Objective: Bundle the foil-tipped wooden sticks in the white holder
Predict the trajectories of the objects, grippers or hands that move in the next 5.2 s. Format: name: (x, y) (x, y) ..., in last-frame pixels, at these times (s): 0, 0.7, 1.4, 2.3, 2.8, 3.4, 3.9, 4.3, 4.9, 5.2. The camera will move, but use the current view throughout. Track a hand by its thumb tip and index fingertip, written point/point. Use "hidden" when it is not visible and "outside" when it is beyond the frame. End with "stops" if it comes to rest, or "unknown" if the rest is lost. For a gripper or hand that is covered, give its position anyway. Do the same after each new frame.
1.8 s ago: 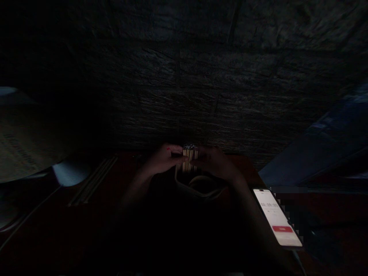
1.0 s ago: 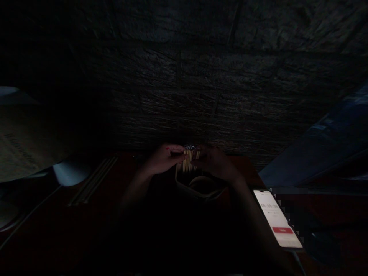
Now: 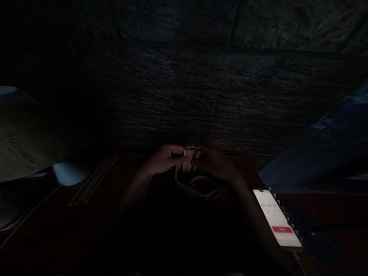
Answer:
right hand: (193, 161)/(189, 154) (193, 162)/(189, 154) (194, 160)/(193, 158) (193, 159)/(192, 158) (194, 163)/(192, 158) (197, 162)/(194, 156) (196, 159)/(193, 148) (200, 159)/(196, 147) (196, 161)/(192, 158) (195, 161)/(189, 156)

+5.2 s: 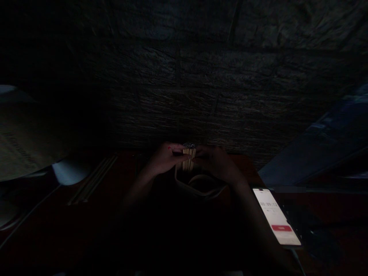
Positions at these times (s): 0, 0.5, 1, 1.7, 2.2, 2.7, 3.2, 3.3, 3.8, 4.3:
left hand: (191, 156)/(193, 153) (191, 156)/(193, 154) (192, 156)/(193, 153) (190, 157)/(192, 153) (190, 159)/(192, 151) (185, 158)/(186, 154) stops

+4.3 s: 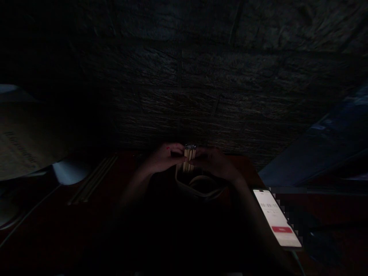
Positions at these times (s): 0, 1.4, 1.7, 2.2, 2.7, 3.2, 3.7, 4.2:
left hand: (188, 158)/(188, 154) (187, 161)/(190, 158) (188, 161)/(190, 155) (190, 160)/(193, 149) (190, 160)/(194, 150) stops

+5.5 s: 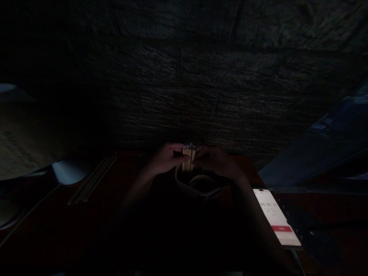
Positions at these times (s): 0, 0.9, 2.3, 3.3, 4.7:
left hand: (190, 157)/(191, 151) (190, 158)/(193, 150) (182, 152)/(182, 145) (192, 174)/(196, 155) (190, 170)/(195, 164)
right hand: (194, 163)/(192, 159) (194, 163)/(192, 159) (197, 160)/(195, 152) (196, 174)/(190, 167) (192, 172)/(186, 167)

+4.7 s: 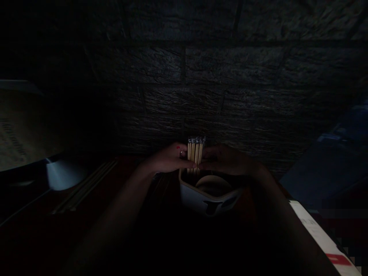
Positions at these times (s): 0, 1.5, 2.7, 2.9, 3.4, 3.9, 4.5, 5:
left hand: (197, 168)/(203, 161) (194, 159)/(197, 159) (198, 155)/(199, 143) (198, 155)/(198, 144) (197, 154)/(198, 147) (198, 155)/(197, 147) (197, 158)/(198, 149) (194, 158)/(197, 152)
right hand: (200, 168)/(192, 165) (199, 161)/(194, 160) (204, 158)/(200, 154) (205, 157)/(201, 151) (205, 155)/(200, 151) (204, 159)/(200, 157) stops

